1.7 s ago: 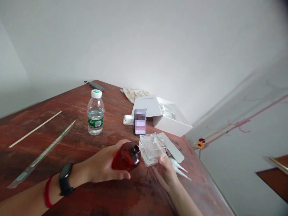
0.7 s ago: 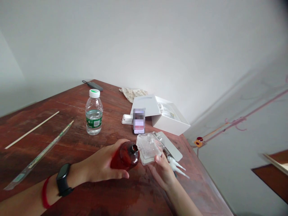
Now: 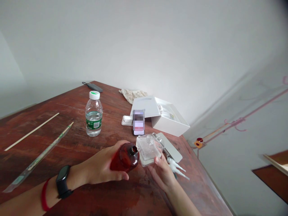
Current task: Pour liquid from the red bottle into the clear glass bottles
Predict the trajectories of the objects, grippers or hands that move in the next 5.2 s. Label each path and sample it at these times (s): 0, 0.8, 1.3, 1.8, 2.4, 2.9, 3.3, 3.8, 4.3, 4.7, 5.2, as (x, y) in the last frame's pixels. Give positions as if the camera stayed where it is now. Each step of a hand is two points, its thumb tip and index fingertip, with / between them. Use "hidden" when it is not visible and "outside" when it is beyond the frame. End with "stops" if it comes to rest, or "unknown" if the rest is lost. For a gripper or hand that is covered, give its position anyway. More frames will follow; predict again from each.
left hand: (130, 182)/(133, 147) (130, 182)/(133, 149) (129, 182)/(132, 145) (129, 182)/(131, 143) (129, 179)/(130, 141) (129, 179)/(130, 140) (128, 174)/(128, 137) (128, 168)/(127, 137) (127, 164)/(127, 136) stops
right hand: (153, 159)/(151, 139) (153, 160)/(150, 139) (156, 159)/(153, 138) (160, 162)/(152, 141) (163, 156)/(153, 140) stops

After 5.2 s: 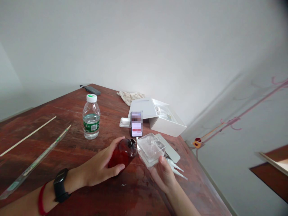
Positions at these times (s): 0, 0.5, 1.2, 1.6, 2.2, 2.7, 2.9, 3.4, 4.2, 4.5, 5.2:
square clear glass bottle: (150, 149) (151, 149) (151, 149) (150, 149) (150, 147) (151, 146) (151, 146) (151, 145) (154, 144) (153, 145) (151, 146)
left hand: (125, 165)/(125, 138) (125, 164)/(125, 137) (124, 162)/(123, 136) (126, 168)/(124, 136) (126, 165)/(126, 141) (125, 161)/(126, 139) (127, 165)/(126, 139) (127, 175)/(129, 140) (127, 173)/(127, 143) (127, 169)/(127, 142) (127, 168)/(127, 141)
right hand: (159, 156)/(151, 140) (159, 156)/(152, 141) (160, 155)/(151, 140) (159, 156)/(151, 141) (158, 154)/(149, 143) (158, 152)/(151, 139) (158, 151)/(151, 139) (159, 151)/(152, 138) (161, 150)/(156, 136) (160, 150)/(156, 137) (159, 152)/(155, 137)

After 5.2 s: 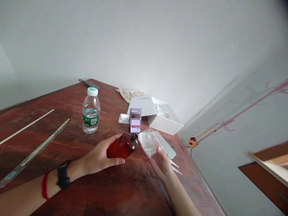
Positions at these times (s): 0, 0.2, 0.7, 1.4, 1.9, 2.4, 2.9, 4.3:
right hand: (156, 147)/(153, 134) (156, 148)/(152, 134) (155, 149)/(151, 133) (154, 151)/(155, 133) (154, 152)/(157, 134) (154, 152)/(159, 132) (155, 152)/(160, 131) (155, 152)/(162, 135)

